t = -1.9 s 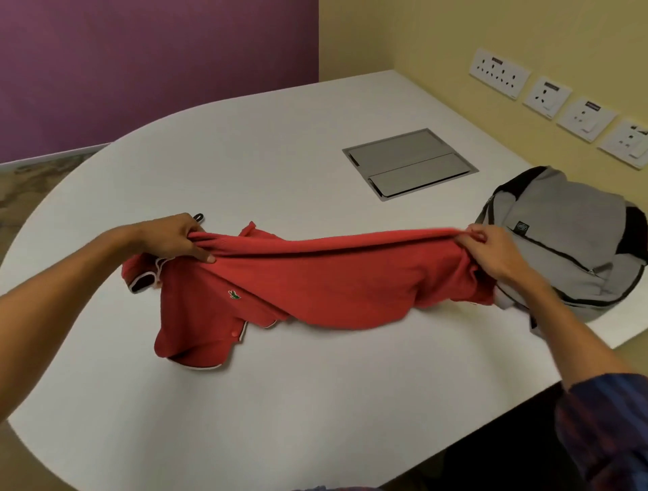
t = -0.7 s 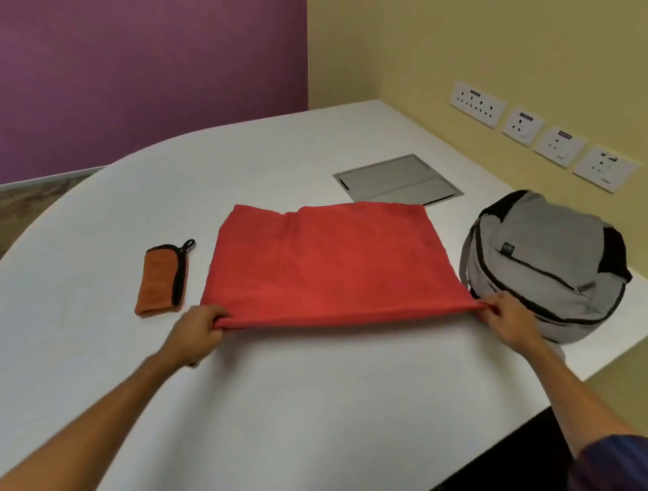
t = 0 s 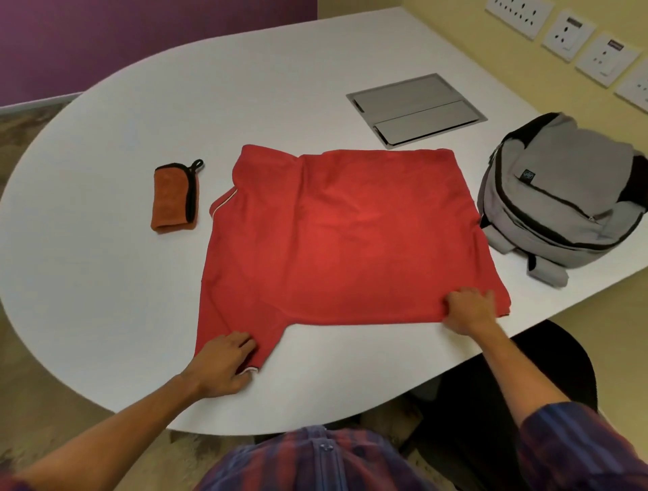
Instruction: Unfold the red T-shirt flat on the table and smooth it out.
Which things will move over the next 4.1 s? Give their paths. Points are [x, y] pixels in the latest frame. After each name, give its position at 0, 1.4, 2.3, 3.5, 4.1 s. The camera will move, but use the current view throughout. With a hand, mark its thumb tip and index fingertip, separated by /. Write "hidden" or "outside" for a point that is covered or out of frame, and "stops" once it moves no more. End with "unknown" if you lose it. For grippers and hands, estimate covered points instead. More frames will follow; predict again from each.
red polo T-shirt: [344, 241] [344, 248] [338, 249] [321, 252] [315, 249]
left hand: [246, 378]/[246, 359] [212, 285]/[212, 287] [196, 283]/[188, 283] [213, 186]/[204, 186] [216, 198]/[227, 196]
right hand: [448, 314]/[449, 306] [278, 287]/[286, 283] [284, 292]/[291, 283] [271, 188]/[276, 173] [263, 196]/[266, 201]

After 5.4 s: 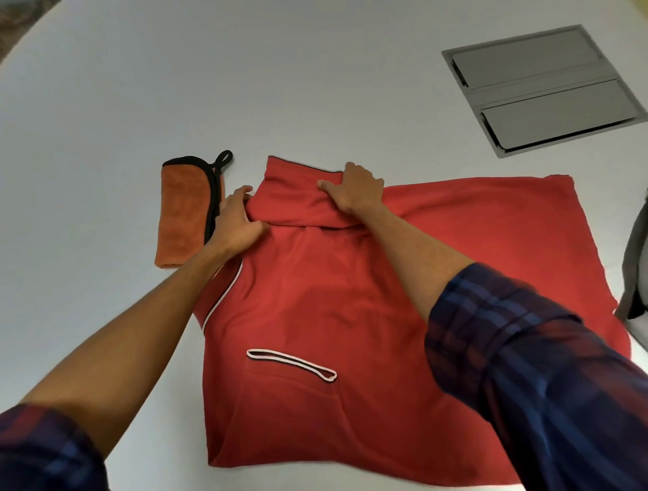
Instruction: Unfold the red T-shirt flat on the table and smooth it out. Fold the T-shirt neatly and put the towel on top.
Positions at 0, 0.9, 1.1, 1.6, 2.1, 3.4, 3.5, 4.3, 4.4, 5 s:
red polo T-shirt: [390, 329] [388, 320] [388, 318] [392, 316] [397, 319] [408, 337] [405, 336] [420, 345] [423, 348] [432, 350]
left hand: [265, 227]/[252, 190] [289, 160]/[279, 141] [294, 163]/[295, 156] [271, 146]/[278, 114] [257, 196]/[271, 195] [211, 279]/[213, 252] [200, 277]/[205, 251] [278, 484]/[272, 423] [264, 482]/[265, 431] [229, 454]/[242, 452]
right hand: [324, 182]/[347, 174] [322, 134]/[316, 123] [334, 140]/[315, 128] [343, 144]/[326, 134] [329, 229]/[326, 235] [369, 287]/[384, 250] [372, 288]/[383, 250] [510, 470]/[504, 428] outside/[519, 446] [633, 489]/[630, 481]

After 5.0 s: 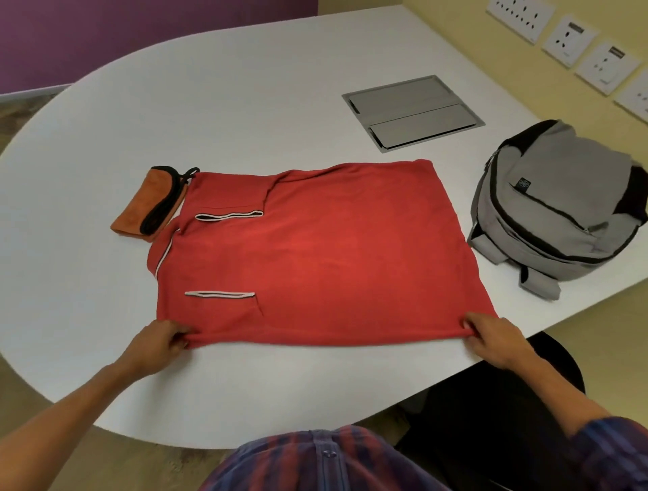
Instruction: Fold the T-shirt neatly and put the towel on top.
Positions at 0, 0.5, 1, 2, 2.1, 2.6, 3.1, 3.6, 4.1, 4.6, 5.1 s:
red polo T-shirt: [319, 255] [322, 243] [319, 234] [307, 248] [306, 250] [316, 243] [318, 233] [322, 252] [317, 253] [318, 258] [310, 249]
left hand: [177, 345]/[188, 345] [172, 274]/[170, 275] [186, 233]/[173, 236] [223, 200]/[228, 175] [222, 201]/[229, 179] [211, 189]/[209, 184] [192, 185]/[194, 178] [210, 248]/[200, 239] [209, 222]/[206, 210] [200, 226]/[190, 221] [196, 219]/[196, 212]
right hand: [471, 340]/[470, 335] [478, 267]/[479, 268] [451, 235]/[463, 228] [377, 182]/[375, 163] [377, 186]/[373, 170] [400, 181]/[399, 175] [433, 181]/[433, 171] [417, 225]/[424, 212] [408, 221]/[428, 207] [284, 236]/[289, 227] [146, 297]/[182, 260]

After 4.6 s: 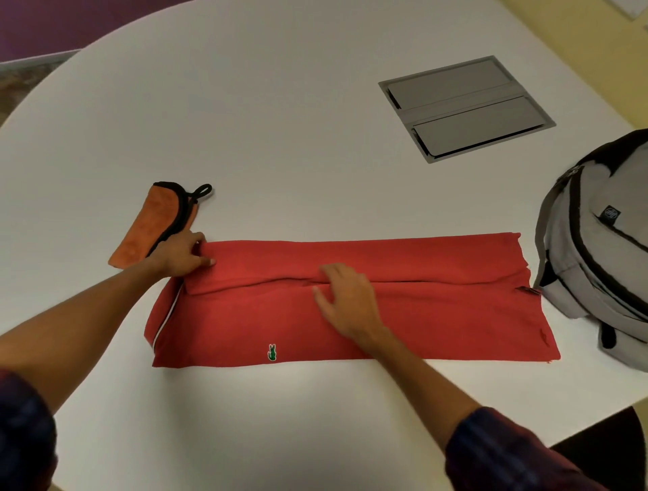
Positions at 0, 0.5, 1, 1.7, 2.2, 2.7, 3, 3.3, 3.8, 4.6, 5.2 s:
red polo T-shirt: [352, 301] [345, 300] [289, 315] [350, 312] [406, 301] [395, 311] [390, 310] [377, 314] [377, 333] [372, 326] [361, 330]
left hand: [213, 263]/[201, 257] [208, 257]/[208, 246] [141, 280]/[153, 273] [293, 223]/[320, 227] [445, 231]/[440, 234] [393, 261]/[391, 236] [388, 276]/[377, 248] [359, 286]/[342, 273] [395, 290]/[367, 237] [367, 287]/[340, 262] [328, 279]/[330, 289]
right hand: [316, 289]/[322, 272] [152, 361]/[193, 309] [120, 373]/[130, 345] [374, 323]/[374, 300] [481, 320]/[482, 304] [458, 356]/[486, 364] [411, 350]/[427, 359] [424, 330]/[429, 334] [416, 323]/[459, 322] [442, 282]/[448, 272] [408, 326]/[417, 324]

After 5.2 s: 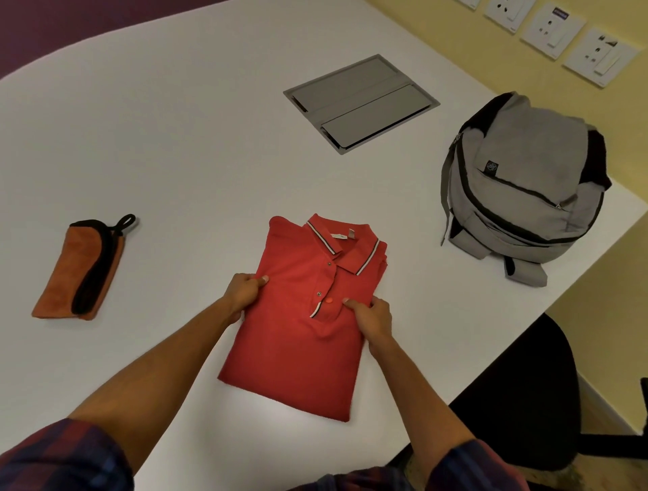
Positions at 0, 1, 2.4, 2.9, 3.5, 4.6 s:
red polo T-shirt: [306, 314] [297, 198] [302, 290] stops
orange towel with black trim: [81, 269] [81, 269] [81, 269] [90, 262] [119, 245] [307, 287]
left hand: [267, 276]/[271, 284] [243, 223]/[241, 197] [220, 274]/[204, 255] [105, 299]/[61, 281] [104, 263]/[92, 268] [274, 325]/[283, 294]
right hand: [346, 298]/[356, 296] [353, 207]/[352, 196] [288, 301]/[302, 272] [239, 279]/[248, 261] [224, 282]/[226, 261] [313, 325]/[319, 297]

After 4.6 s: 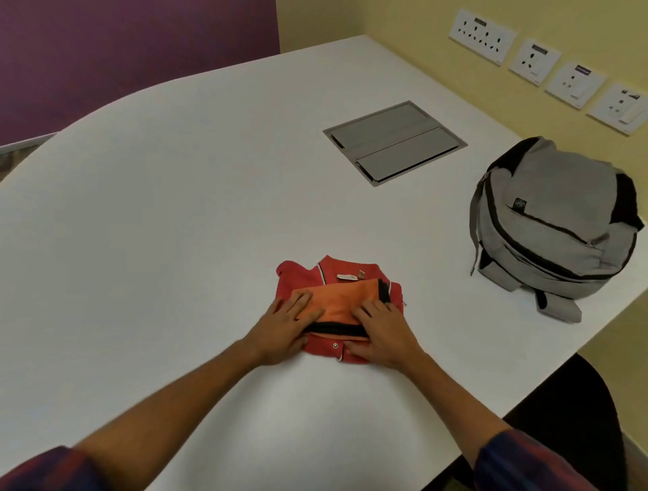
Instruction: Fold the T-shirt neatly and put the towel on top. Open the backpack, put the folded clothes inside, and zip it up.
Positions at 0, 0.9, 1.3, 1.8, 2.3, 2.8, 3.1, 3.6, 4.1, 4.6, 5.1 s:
red polo T-shirt: [339, 309] [298, 312] [235, 307] [203, 310] [209, 310] [185, 304] [171, 305] stops
orange towel with black trim: [339, 307] [301, 310] [236, 304] [196, 305] [208, 309] [181, 304] [164, 303] stops
grey backpack: [557, 221] [557, 221] [557, 221] [557, 221] [557, 221] [557, 221] [557, 221] [545, 220] [529, 224] [460, 265] [404, 298]
left hand: [311, 338]/[319, 311] [297, 311]/[295, 287] [230, 306]/[218, 281] [186, 286]/[188, 282] [201, 303]/[203, 281] [178, 299]/[177, 274] [257, 287]/[259, 275] [407, 278]/[408, 281] [421, 282]/[422, 286] [390, 300]/[394, 304] [338, 287]/[337, 284]
right hand: [347, 342]/[352, 316] [310, 313]/[334, 284] [238, 314]/[259, 279] [201, 277]/[216, 268] [209, 306]/[231, 280] [195, 306]/[207, 275] [296, 285]/[299, 277] [506, 265]/[529, 243] [484, 273]/[491, 255] [407, 320]/[409, 298] [336, 353]/[346, 333]

